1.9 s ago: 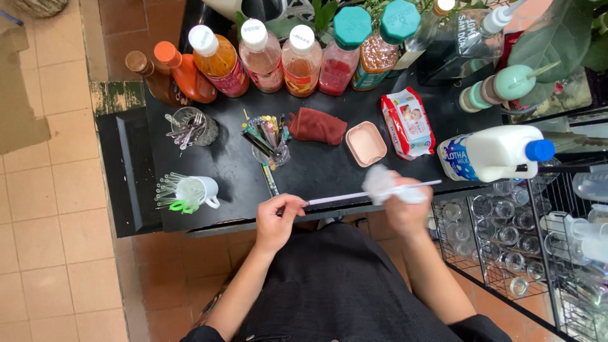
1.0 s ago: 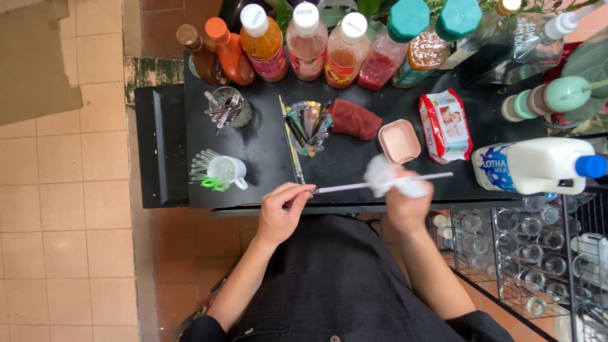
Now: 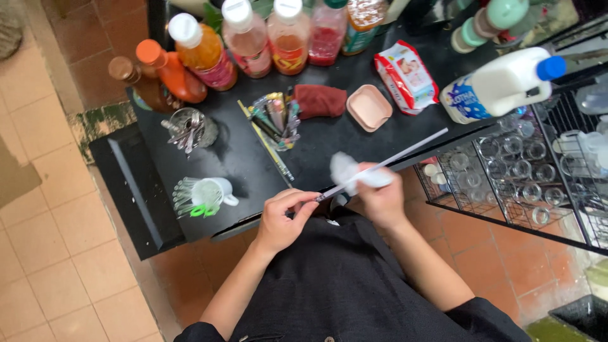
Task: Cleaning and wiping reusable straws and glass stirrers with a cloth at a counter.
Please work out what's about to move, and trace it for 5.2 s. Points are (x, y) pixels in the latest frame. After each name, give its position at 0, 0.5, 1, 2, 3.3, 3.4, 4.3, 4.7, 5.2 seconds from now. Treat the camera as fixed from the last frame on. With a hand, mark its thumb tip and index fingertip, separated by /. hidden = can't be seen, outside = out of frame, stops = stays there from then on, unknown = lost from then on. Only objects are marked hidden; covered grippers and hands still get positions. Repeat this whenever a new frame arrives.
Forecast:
white wet wipe: (353, 175) (483, 143) (501, 180) (331, 178) (428, 138) (423, 131) (306, 200) (264, 196) (337, 172)
lavender stirrer stick: (375, 167) (433, 166) (565, 177) (375, 158) (375, 160) (390, 147) (294, 195) (280, 172) (301, 191)
left hand: (315, 204)/(317, 194) (384, 186)/(382, 178) (487, 186)/(494, 176) (314, 195)/(311, 188) (318, 184)/(318, 181) (319, 171)/(326, 173) (283, 194)/(284, 186) (265, 208)/(259, 208) (240, 210)/(251, 216)
right hand: (356, 181)/(356, 171) (484, 148)/(484, 141) (507, 187)/(501, 177) (330, 190)/(328, 182) (438, 142)/(426, 134) (434, 137)/(421, 136) (299, 205)/(294, 195) (267, 201)/(262, 192) (343, 181)/(343, 170)

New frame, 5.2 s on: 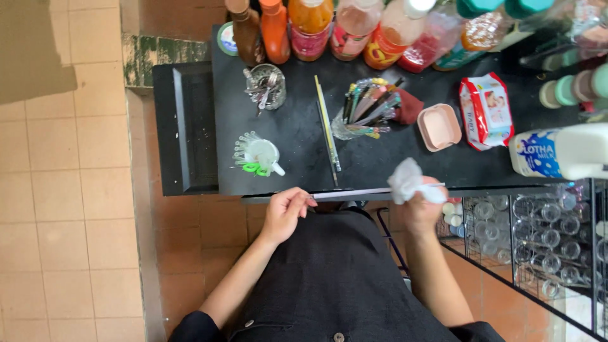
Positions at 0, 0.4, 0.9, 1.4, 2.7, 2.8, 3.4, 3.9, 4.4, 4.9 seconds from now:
white wet wipe: (411, 182) (369, 187) (493, 170) (448, 156) (439, 160) (403, 169) (464, 165) (362, 191) (468, 124) (449, 126)
lavender stirrer stick: (372, 191) (414, 188) (432, 182) (462, 154) (393, 175) (399, 176) (383, 182) (421, 184) (349, 167) (319, 140)
left hand: (305, 193)/(313, 202) (354, 197)/(356, 187) (369, 184)/(371, 198) (419, 178)/(409, 173) (314, 187)/(322, 180) (318, 189)/(325, 183) (313, 197)/(313, 186) (352, 199)/(351, 196) (323, 195)/(326, 189) (332, 178)/(327, 176)
right hand: (419, 193)/(416, 181) (367, 196)/(367, 186) (507, 177)/(487, 165) (450, 162)/(449, 154) (449, 172)/(438, 158) (409, 179)/(405, 168) (471, 175)/(464, 161) (362, 200)/(362, 189) (480, 125)/(466, 120) (462, 123)/(452, 120)

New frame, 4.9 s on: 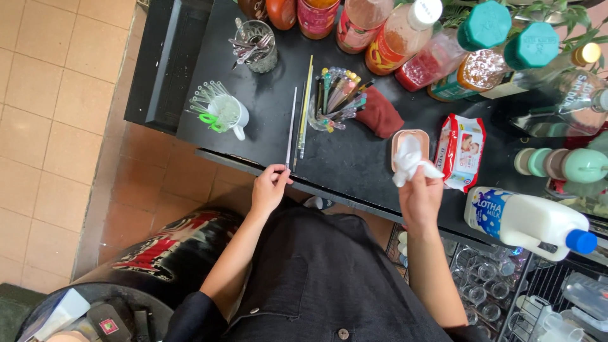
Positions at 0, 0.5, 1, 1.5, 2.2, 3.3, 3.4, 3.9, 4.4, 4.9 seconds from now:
white wet wipe: (411, 163) (370, 178) (340, 177) (306, 165) (319, 154) (401, 169) (425, 173) (337, 166) (312, 176) (311, 184)
mint green stirrer stick: hidden hidden (320, 116) (247, 133) (298, 161) (380, 176) (377, 178) (352, 172) (313, 177) (308, 182)
left hand: (287, 171)/(285, 169) (321, 129)/(320, 115) (326, 124)/(327, 112) (180, 133)/(182, 124) (260, 171)/(271, 165) (328, 179)/(338, 174) (326, 180)/(336, 175) (299, 173)/(311, 166) (260, 179)/(271, 171) (260, 184)/(272, 178)
right hand: (424, 165)/(416, 159) (378, 182)/(371, 173) (346, 181)/(341, 172) (315, 172)/(307, 158) (344, 172)/(330, 150) (383, 183)/(389, 171) (408, 181)/(417, 171) (333, 180)/(334, 167) (313, 178)/(319, 170) (320, 187)/(320, 179)

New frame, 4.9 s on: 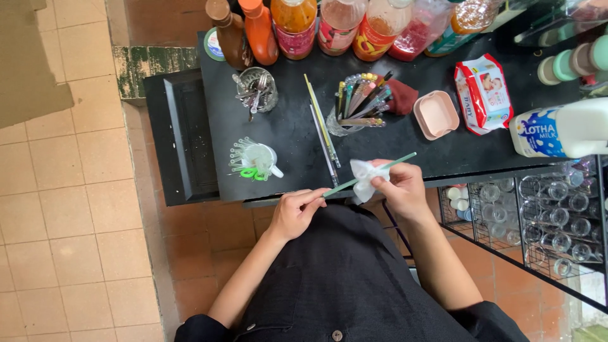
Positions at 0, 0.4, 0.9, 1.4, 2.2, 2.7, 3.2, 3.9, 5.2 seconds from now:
white wet wipe: (367, 178) (429, 146) (479, 117) (436, 150) (376, 156) (408, 137) (375, 158) (407, 158) (484, 115)
mint green stirrer stick: (364, 177) (393, 165) (433, 139) (477, 131) (400, 123) (358, 156) (378, 148) (443, 128) (435, 134)
left hand: (321, 199)/(328, 189) (348, 188)/(356, 178) (389, 171)/(392, 158) (431, 157)/(430, 149) (367, 165)/(366, 155) (312, 182)/(317, 171) (328, 174)/(329, 164) (390, 162)/(390, 150) (375, 163)/(378, 157)
right hand: (378, 176)/(372, 169) (449, 142)/(439, 135) (483, 116)/(476, 106) (431, 155)/(423, 148) (370, 156)/(366, 148) (404, 126)/(393, 124) (369, 153)/(362, 148) (399, 152)/(392, 149) (488, 104)/(471, 105)

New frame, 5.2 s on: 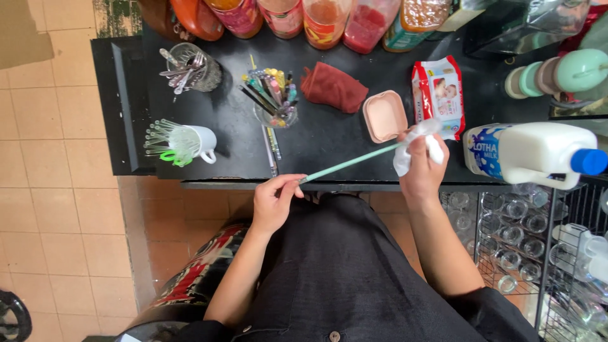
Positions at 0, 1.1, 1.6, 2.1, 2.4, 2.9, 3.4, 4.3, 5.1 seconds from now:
white wet wipe: (417, 146) (303, 206) (291, 200) (325, 194) (306, 183) (374, 140) (361, 150) (289, 188) (271, 175)
mint green stirrer stick: (359, 160) (237, 212) (253, 203) (295, 196) (324, 173) (261, 154) (242, 131) stops
black stirrer stick: hidden hidden hidden hidden hidden hidden hidden (228, 175) (278, 166)
left hand: (294, 180)/(300, 174) (212, 194)/(220, 191) (233, 199)/(232, 191) (255, 187)/(261, 182) (282, 186)/(284, 180) (267, 190)/(275, 186) (277, 171)/(262, 154) (160, 181)/(164, 174) (247, 182)/(255, 172)
right hand: (419, 137)/(410, 132) (305, 206)/(306, 193) (283, 194)/(282, 187) (317, 186)/(317, 182) (296, 183)/(292, 176) (376, 139)/(381, 115) (370, 149)/(361, 130) (298, 187)/(287, 163) (270, 165)/(261, 138)

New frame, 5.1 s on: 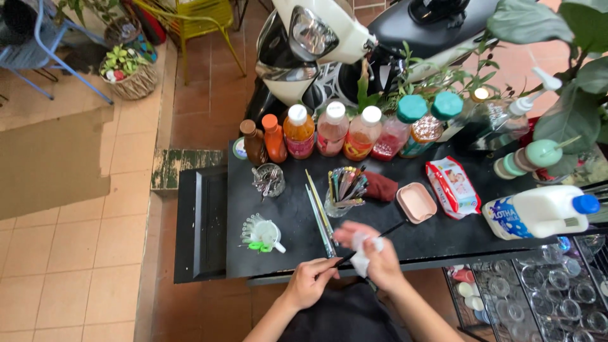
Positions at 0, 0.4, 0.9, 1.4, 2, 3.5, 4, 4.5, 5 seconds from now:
white wet wipe: (364, 252) (380, 247) (400, 254) (445, 236) (356, 243) (414, 231) (395, 231) (368, 230) (385, 221)
black stirrer stick: (366, 246) (389, 236) (413, 245) (422, 250) (366, 241) (401, 243) (398, 228) (366, 231) (348, 241)
left hand: (333, 269)/(338, 259) (357, 271)/(364, 265) (388, 277)/(394, 272) (387, 271)/(392, 263) (331, 262)/(339, 252) (366, 265)/(372, 252) (369, 263)/(373, 250) (333, 268)/(337, 254) (307, 272)/(316, 258)
right hand: (367, 239)/(348, 223) (384, 233)/(370, 217) (402, 241)/(394, 216) (447, 221)/(403, 231) (354, 225)/(333, 215) (414, 213)/(399, 189) (394, 230)/(398, 221) (373, 228)/(369, 216) (388, 212)/(378, 205)

